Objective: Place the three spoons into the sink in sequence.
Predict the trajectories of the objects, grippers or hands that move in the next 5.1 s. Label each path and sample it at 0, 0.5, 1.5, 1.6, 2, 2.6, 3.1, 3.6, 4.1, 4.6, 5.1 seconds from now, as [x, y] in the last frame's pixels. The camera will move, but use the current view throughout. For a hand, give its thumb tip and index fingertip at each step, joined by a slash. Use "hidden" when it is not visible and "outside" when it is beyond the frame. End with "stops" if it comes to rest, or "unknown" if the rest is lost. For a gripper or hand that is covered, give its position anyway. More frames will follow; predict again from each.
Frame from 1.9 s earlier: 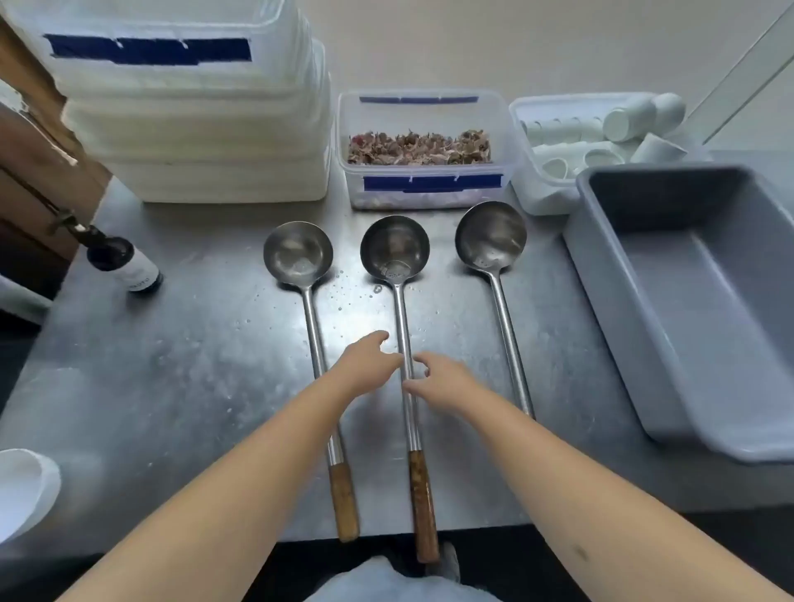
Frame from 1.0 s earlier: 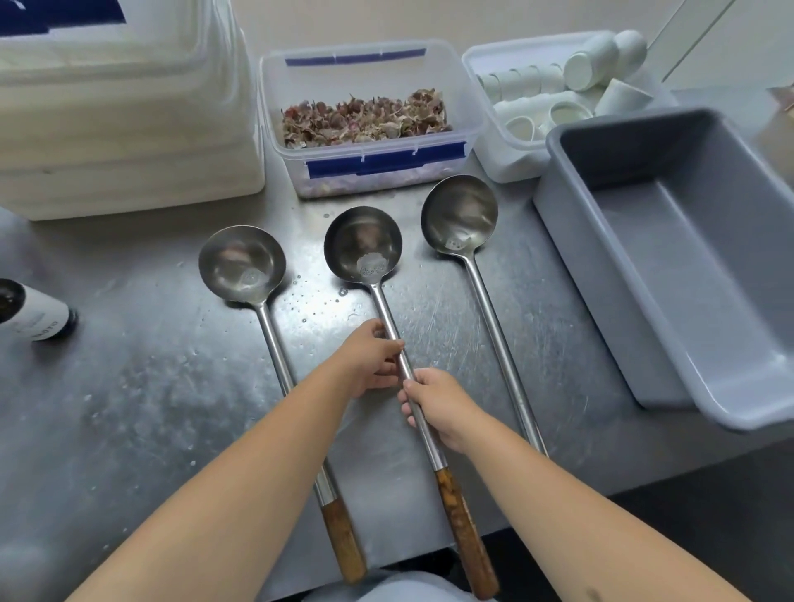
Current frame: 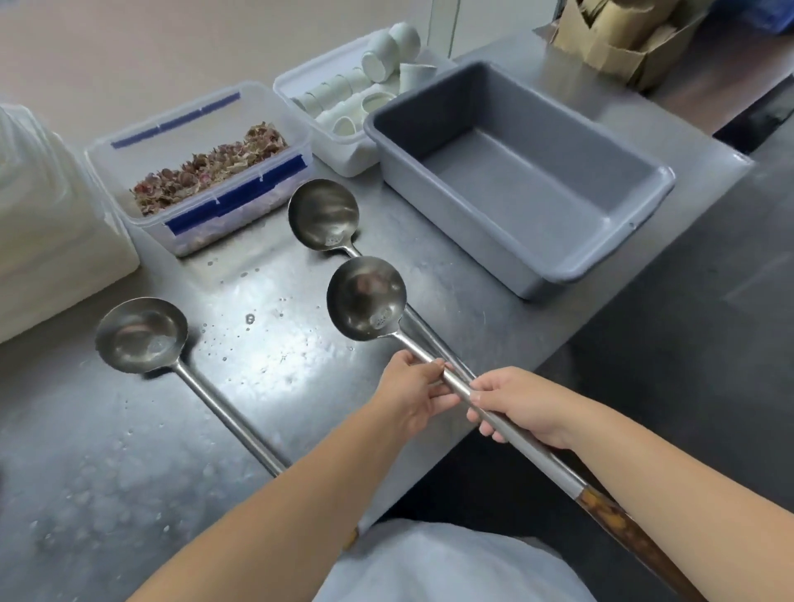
steel ladle with dark wooden handle: [462, 387] [662, 517] outside outside outside hidden hidden hidden hidden outside outside
left hand: [443, 369]/[438, 362] [641, 482]/[639, 471] outside outside outside outside unknown
right hand: [472, 397]/[461, 409] [687, 538]/[669, 543] outside outside outside unknown

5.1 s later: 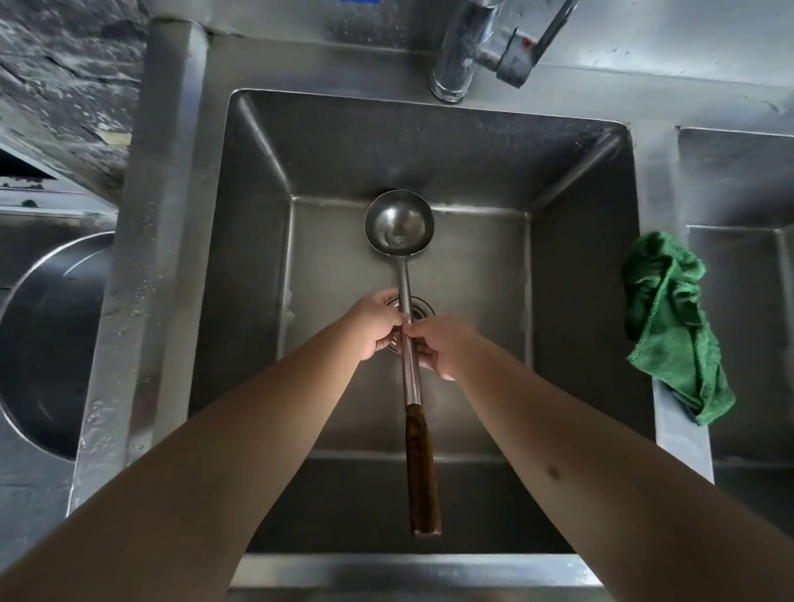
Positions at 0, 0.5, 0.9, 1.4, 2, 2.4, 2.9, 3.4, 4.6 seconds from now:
steel ladle with dark wooden handle: [409, 348] [408, 349] [402, 376] [402, 376] [402, 376] [402, 376] hidden hidden hidden
left hand: [404, 321]/[410, 291] [410, 323]/[420, 312] [404, 335]/[395, 283] [326, 459]/[325, 329] [250, 550]/[225, 400] outside unknown
right hand: [402, 333]/[399, 335] [410, 330]/[412, 322] [414, 337]/[441, 274] [389, 426]/[443, 336] [338, 532]/[400, 421] outside/[164, 559] unknown

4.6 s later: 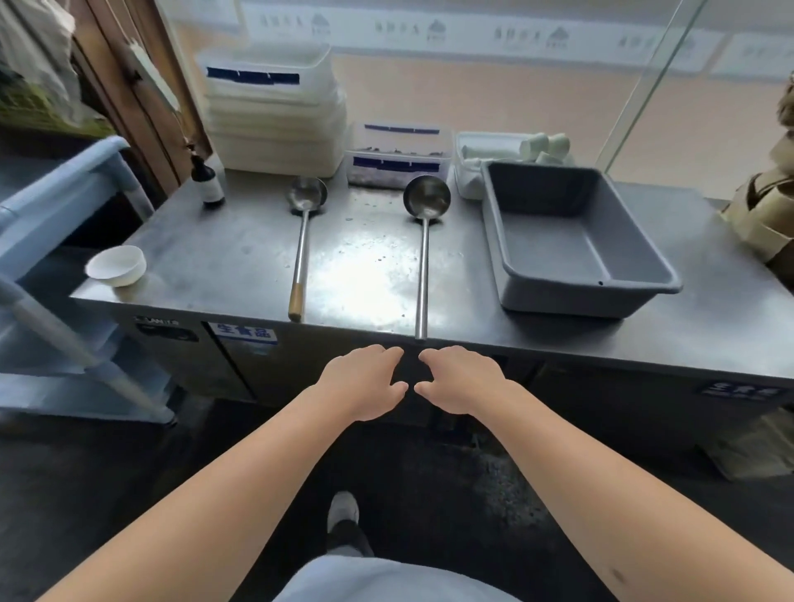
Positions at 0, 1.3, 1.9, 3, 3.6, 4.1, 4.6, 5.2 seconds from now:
all-steel ladle: [424, 258] [424, 258] [425, 262] [429, 262] [431, 290] [438, 355] [447, 563] outside
left hand: [408, 377]/[403, 341] [422, 236]/[418, 238] [427, 241]/[428, 237] [430, 238]/[431, 239] [430, 267]/[434, 269] [443, 327]/[447, 329] [473, 516]/[474, 521] outside
right hand: [415, 381]/[422, 357] [426, 245]/[426, 244] [423, 256]/[425, 256] [425, 251]/[423, 253] [427, 277]/[423, 283] [434, 341]/[427, 345] [445, 554]/[433, 551] outside

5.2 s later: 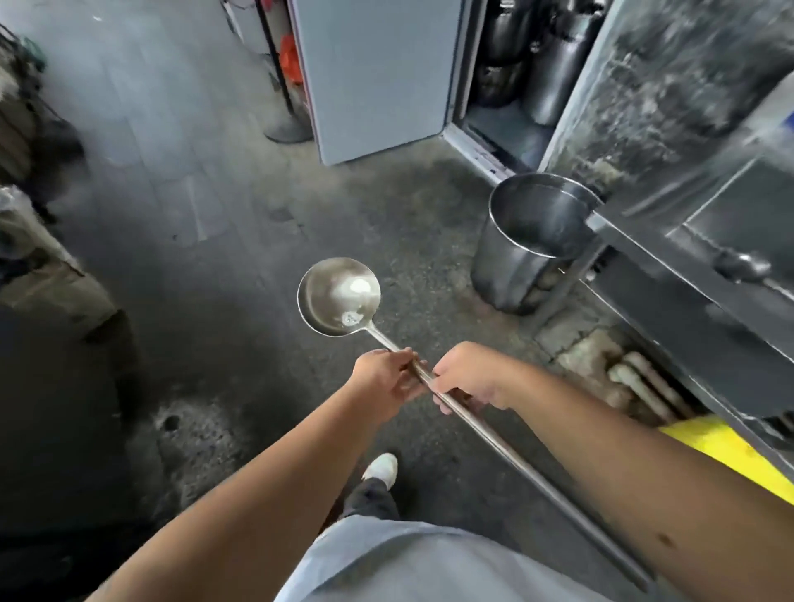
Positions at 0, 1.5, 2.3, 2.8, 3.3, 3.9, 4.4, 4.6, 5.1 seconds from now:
all-steel ladle: [438, 389] outside [773, 232] [719, 255] [693, 258] [700, 247] stops
left hand: [414, 356]/[415, 356] outside [780, 231]/outside [737, 252]/[746, 250] [719, 255]/[721, 258] [731, 244]/[726, 249] [769, 200]/[769, 200] outside outside
right hand: [437, 387]/[438, 396] outside [770, 229]/[770, 227] [722, 251]/[720, 253] [702, 254]/[703, 252] [717, 249]/[711, 251] [778, 206]/[793, 221] outside outside

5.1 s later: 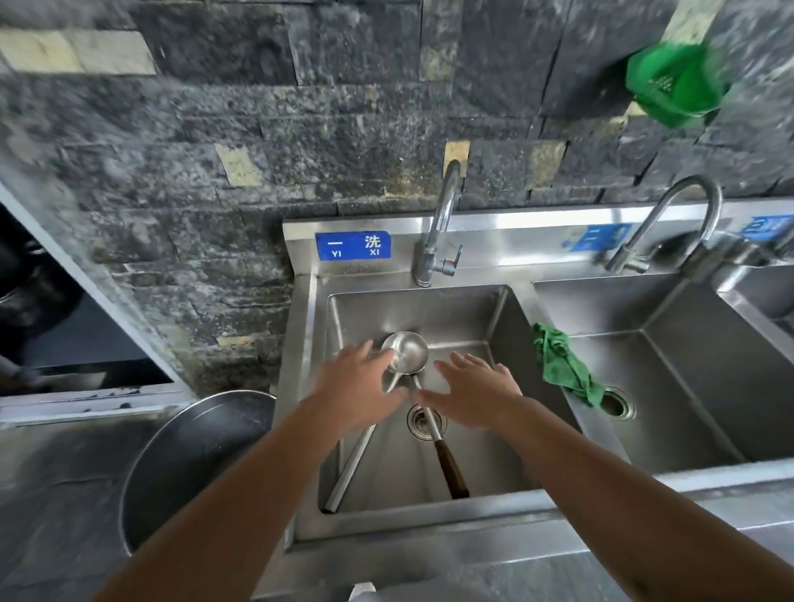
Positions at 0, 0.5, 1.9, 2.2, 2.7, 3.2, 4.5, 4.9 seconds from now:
left hand: [407, 385]/[393, 344] [416, 409]/[394, 358] unknown
right hand: [413, 389]/[432, 360] [433, 434]/[432, 379] unknown

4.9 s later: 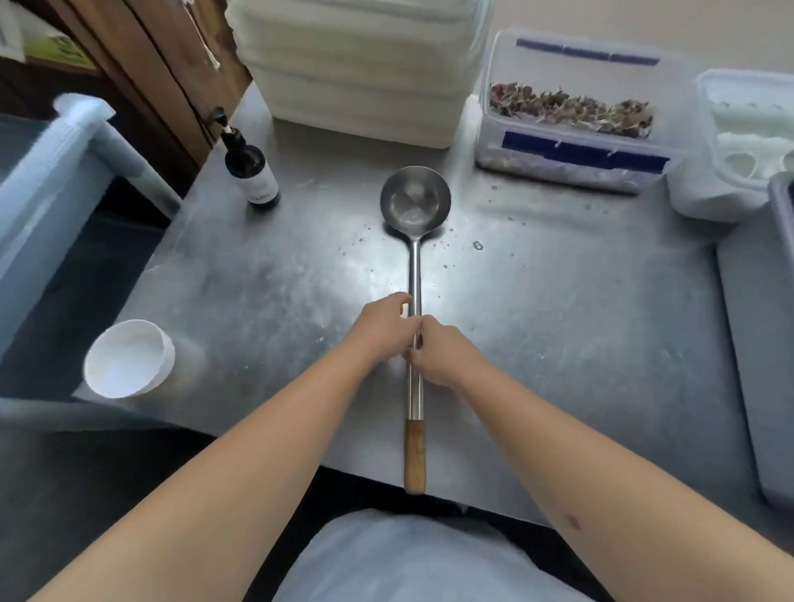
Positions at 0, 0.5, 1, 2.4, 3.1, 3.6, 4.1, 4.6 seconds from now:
steel ladle with light wooden handle: [416, 323] [418, 320] [433, 333] outside outside hidden hidden hidden
left hand: [419, 318]/[410, 298] [419, 286]/[420, 284] [435, 296]/[438, 288] outside outside unknown
right hand: [405, 349]/[419, 334] [413, 326]/[417, 316] [427, 332]/[418, 333] outside outside unknown

